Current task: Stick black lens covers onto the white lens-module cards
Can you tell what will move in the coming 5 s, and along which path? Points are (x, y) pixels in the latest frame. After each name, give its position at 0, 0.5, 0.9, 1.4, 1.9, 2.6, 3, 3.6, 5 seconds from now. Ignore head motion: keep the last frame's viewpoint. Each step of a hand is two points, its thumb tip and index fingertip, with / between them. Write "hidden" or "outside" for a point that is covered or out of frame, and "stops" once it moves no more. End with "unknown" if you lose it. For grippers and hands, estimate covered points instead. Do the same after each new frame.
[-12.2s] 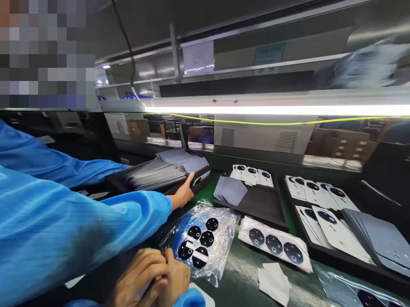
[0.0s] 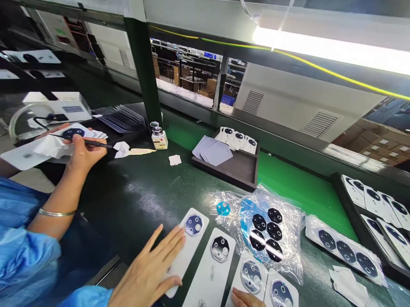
left hand: (183, 272)/(192, 237) (185, 244)/(193, 240) (192, 233)/(201, 234) (194, 230)/(203, 232) (197, 218)/(202, 222) (197, 217)/(203, 225) (194, 230)/(201, 237) (201, 285)/(204, 301) (260, 259)/(260, 268)

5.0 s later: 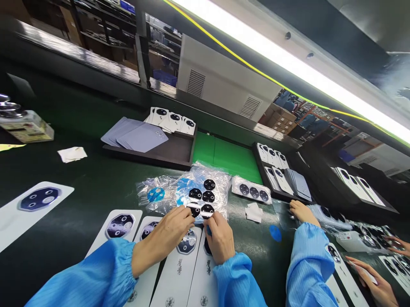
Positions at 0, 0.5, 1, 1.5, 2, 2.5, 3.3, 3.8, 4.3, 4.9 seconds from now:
small blue film tab: hidden (199, 221) (199, 221) (189, 244) hidden hidden hidden hidden (188, 267) (192, 287)
left hand: (191, 221)/(192, 228) (186, 216)/(194, 225) (187, 218)/(191, 228) (177, 240)/(190, 241) (177, 240)/(193, 238) (188, 226)/(194, 234) (184, 227)/(195, 237) (183, 246)/(190, 258) (178, 261)/(185, 273) (177, 285)/(180, 300)
right hand: (210, 220)/(204, 228) (206, 218)/(203, 226) (208, 220)/(203, 228) (196, 264)/(188, 253) (198, 258)/(190, 249) (196, 269)/(187, 261) (193, 277)/(184, 267) (191, 277)/(183, 266) (199, 288)/(193, 266) (197, 287)/(184, 283)

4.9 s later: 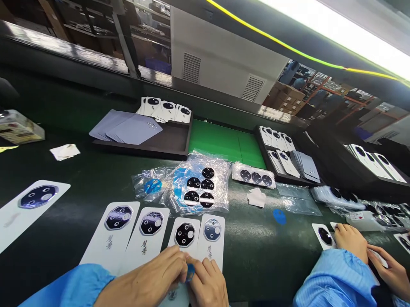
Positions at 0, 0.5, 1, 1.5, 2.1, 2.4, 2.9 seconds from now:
small blue film tab: (190, 272) hidden hidden hidden hidden hidden (219, 246)
left hand: (175, 271)/(178, 285) (206, 234)/(215, 240) (206, 234)/(220, 234) (209, 223)/(217, 228) (213, 215)/(219, 224) (213, 220)/(218, 230) (205, 243)/(213, 257)
right hand: (194, 273)/(183, 268) (221, 261)/(209, 251) (218, 265)/(209, 260) (217, 267)/(208, 263) (217, 267)/(207, 262) (218, 265)/(208, 258) (218, 265)/(207, 258)

